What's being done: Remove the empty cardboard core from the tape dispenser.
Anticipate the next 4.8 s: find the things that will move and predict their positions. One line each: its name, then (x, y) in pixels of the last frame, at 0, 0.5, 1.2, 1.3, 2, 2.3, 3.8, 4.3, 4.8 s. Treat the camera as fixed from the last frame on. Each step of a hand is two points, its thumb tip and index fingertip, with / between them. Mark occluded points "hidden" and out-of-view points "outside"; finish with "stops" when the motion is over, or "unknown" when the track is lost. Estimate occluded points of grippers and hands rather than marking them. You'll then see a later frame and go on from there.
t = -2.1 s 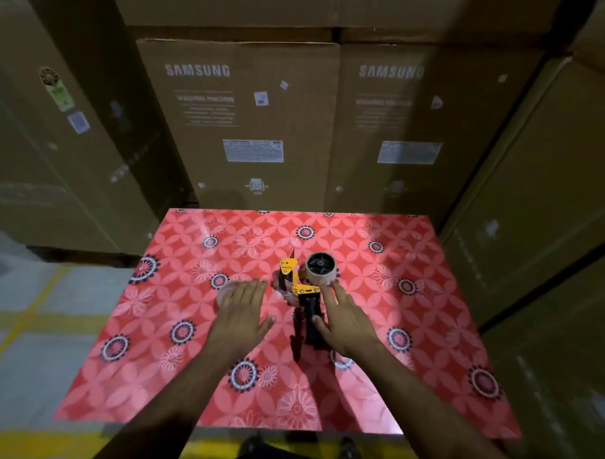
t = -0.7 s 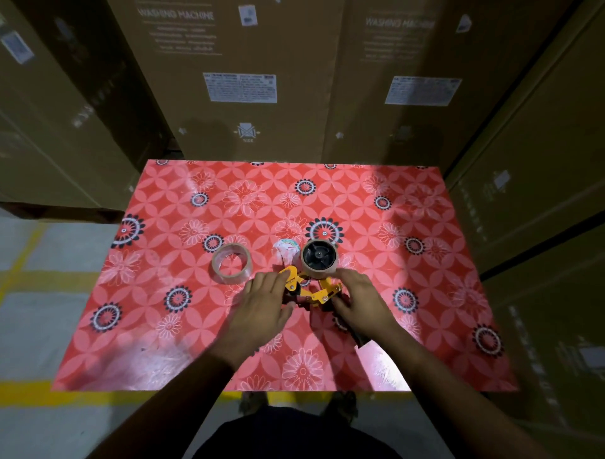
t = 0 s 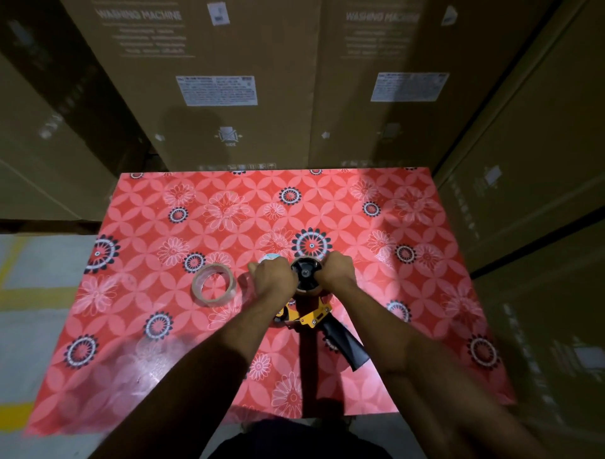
yellow and black tape dispenser: (312, 312) (311, 308) (308, 311) (309, 310) (313, 318) (315, 321) (317, 326) (317, 332) (319, 332)
empty cardboard tape core: (306, 275) (306, 272) (305, 272) (307, 271) (315, 278) (315, 279) (317, 282) stops
left hand: (291, 269)/(286, 277) (286, 258)/(286, 263) (281, 238)/(285, 267) (287, 237)/(277, 268) (293, 240)/(275, 267) (284, 243)/(292, 276) (291, 244)/(293, 264) (294, 245)/(300, 268) (295, 246)/(302, 272)
right hand: (321, 276)/(325, 271) (319, 270)/(323, 266) (304, 292)/(310, 263) (304, 294)/(311, 257) (314, 300)/(314, 261) (305, 297)/(319, 264) (316, 301)/(316, 260) (312, 306)/(316, 263) (303, 301)/(322, 260)

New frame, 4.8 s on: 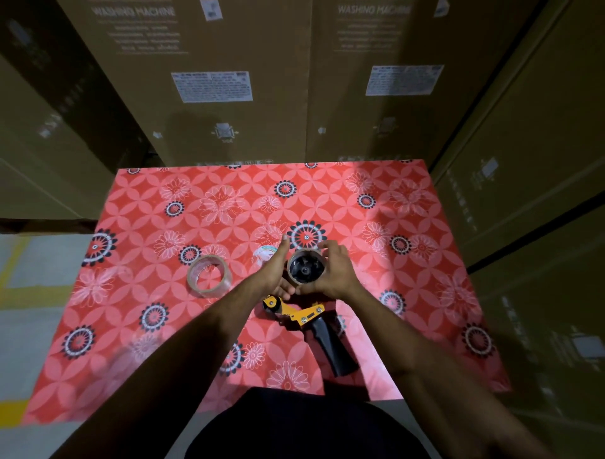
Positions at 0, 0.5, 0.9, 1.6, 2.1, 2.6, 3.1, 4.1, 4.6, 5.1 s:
left hand: (287, 235)/(295, 262) (295, 233)/(303, 259) (298, 238)/(308, 268) (294, 240)/(306, 263) (293, 240)/(308, 266) (291, 240)/(307, 270) (291, 240)/(305, 268) (295, 236)/(306, 263) (299, 238)/(308, 272) (298, 242)/(309, 271)
right hand: (296, 290)/(315, 250) (299, 291)/(312, 252) (295, 290)/(316, 256) (291, 293)/(313, 249) (291, 295)/(314, 255) (294, 289)/(311, 255) (305, 292)/(308, 254) (296, 299)/(300, 245) (292, 297)/(314, 256) (303, 289)/(317, 257)

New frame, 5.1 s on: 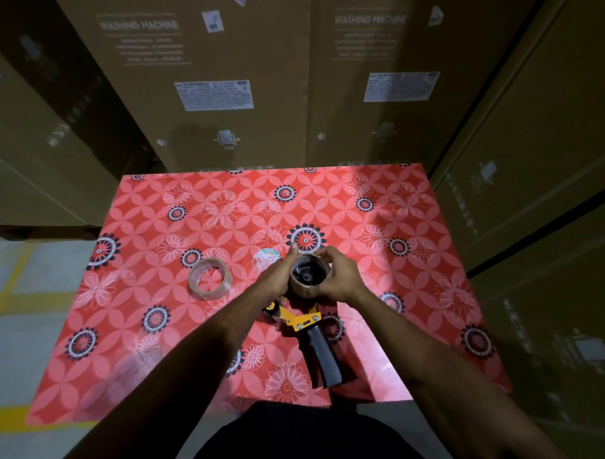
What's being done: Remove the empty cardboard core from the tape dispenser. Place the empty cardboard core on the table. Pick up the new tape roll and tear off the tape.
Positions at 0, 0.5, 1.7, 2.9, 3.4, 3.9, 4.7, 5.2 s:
yellow and black tape dispenser: (302, 318) (303, 314) (301, 313) (276, 283) stops
empty cardboard tape core: (309, 274) (306, 275) (362, 241) stops
clear tape roll: (209, 278) (209, 278) (209, 278) (224, 290) (260, 297) (270, 311) (270, 319) (270, 330)
left hand: (296, 244)/(308, 273) (293, 240)/(305, 280) (283, 311)/(276, 285) (222, 299)/(213, 270) (260, 312)/(260, 281) (265, 306)/(264, 288) (268, 329)/(263, 318) (266, 326)/(264, 317)
right hand: (302, 291)/(316, 259) (307, 296)/(308, 257) (313, 306)/(316, 275) (248, 303)/(246, 276) (269, 299)/(267, 284) (278, 309)/(273, 285) (278, 323)/(277, 293) (278, 332)/(271, 316)

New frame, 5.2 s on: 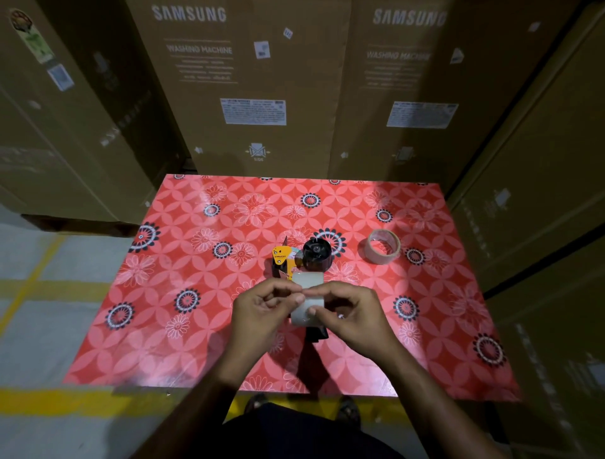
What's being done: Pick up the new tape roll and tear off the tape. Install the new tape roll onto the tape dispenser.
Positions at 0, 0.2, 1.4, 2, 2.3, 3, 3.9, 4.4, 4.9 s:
clear tape roll: (307, 298) (309, 298) (315, 313) (305, 297) (304, 303) (300, 309) (307, 302) (311, 302) (331, 263)
left hand: (300, 299)/(301, 288) (302, 309)/(303, 280) (315, 330)/(308, 297) (302, 305)/(297, 287) (293, 291)/(293, 293) (267, 268)/(272, 272) (252, 264)/(256, 270) (244, 267)/(248, 271) (252, 284)/(261, 280)
right hand: (311, 305)/(306, 290) (315, 295)/(312, 281) (311, 317)/(319, 297) (300, 314)/(309, 300) (302, 314)/(312, 306) (300, 305)/(304, 309) (305, 302)/(321, 270) (306, 331)/(311, 286) (325, 295)/(331, 241)

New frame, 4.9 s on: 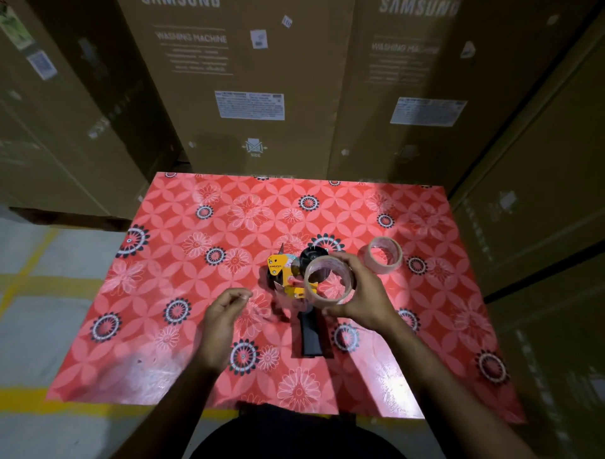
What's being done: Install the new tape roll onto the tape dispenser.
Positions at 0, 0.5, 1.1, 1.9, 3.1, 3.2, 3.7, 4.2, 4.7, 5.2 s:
clear tape roll: (329, 281) (306, 253) (316, 251) (313, 257) stops
left hand: (244, 300)/(254, 297) (310, 275)/(294, 236) (318, 270)/(306, 237) (314, 274)/(302, 238) (279, 278)/(279, 257) (273, 293)/(278, 273) (266, 312)/(269, 299) (293, 277)/(296, 265) (298, 288)/(295, 286) (280, 299)/(273, 301)
right hand: (322, 314)/(330, 257) (307, 278)/(307, 233) (312, 272)/(318, 237) (309, 280)/(317, 244) (309, 285)/(316, 257) (302, 300)/(309, 271) (300, 321)/(306, 280) (299, 321)/(308, 280) (309, 326)/(301, 283) (320, 352)/(310, 305)

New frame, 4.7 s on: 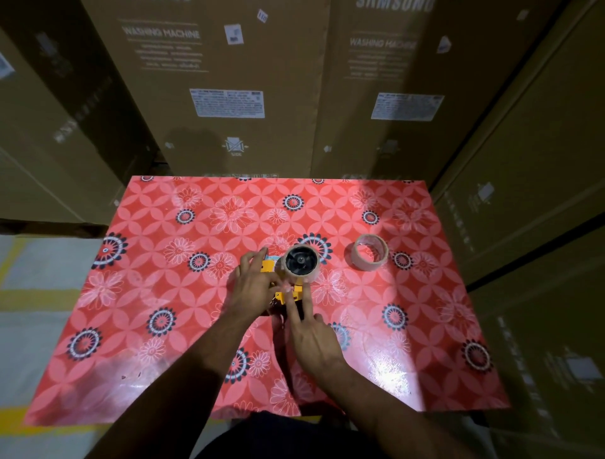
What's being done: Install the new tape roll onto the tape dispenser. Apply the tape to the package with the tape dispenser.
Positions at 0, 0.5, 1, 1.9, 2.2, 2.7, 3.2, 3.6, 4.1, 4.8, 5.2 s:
yellow and black tape dispenser: (289, 293) (287, 293) (284, 293) (278, 295) (280, 295) (288, 294) (282, 294) (292, 277) (304, 282) (316, 289) (305, 294)
clear tape roll: (301, 263) (301, 262) (299, 261) (293, 262) (290, 262) (294, 263) (290, 264) (290, 229) (297, 226) (311, 237) (300, 244)
left hand: (286, 290)/(283, 288) (268, 302)/(262, 305) (234, 318)/(227, 317) (234, 333)/(229, 328) (234, 333)/(232, 326) (219, 340)/(217, 327) (197, 364)/(196, 341) (232, 313)/(226, 308) (247, 289)/(274, 302) (247, 322)/(250, 297) (239, 319)/(236, 301)
right hand: (299, 328)/(289, 285) (311, 354)/(299, 307) (317, 341)/(306, 295) (283, 303)/(286, 295) (280, 285)/(287, 279) (317, 279)/(287, 320) (293, 281)/(289, 318) (304, 266)/(318, 302) (318, 271)/(335, 305) (326, 281)/(342, 315) (315, 292)/(331, 319)

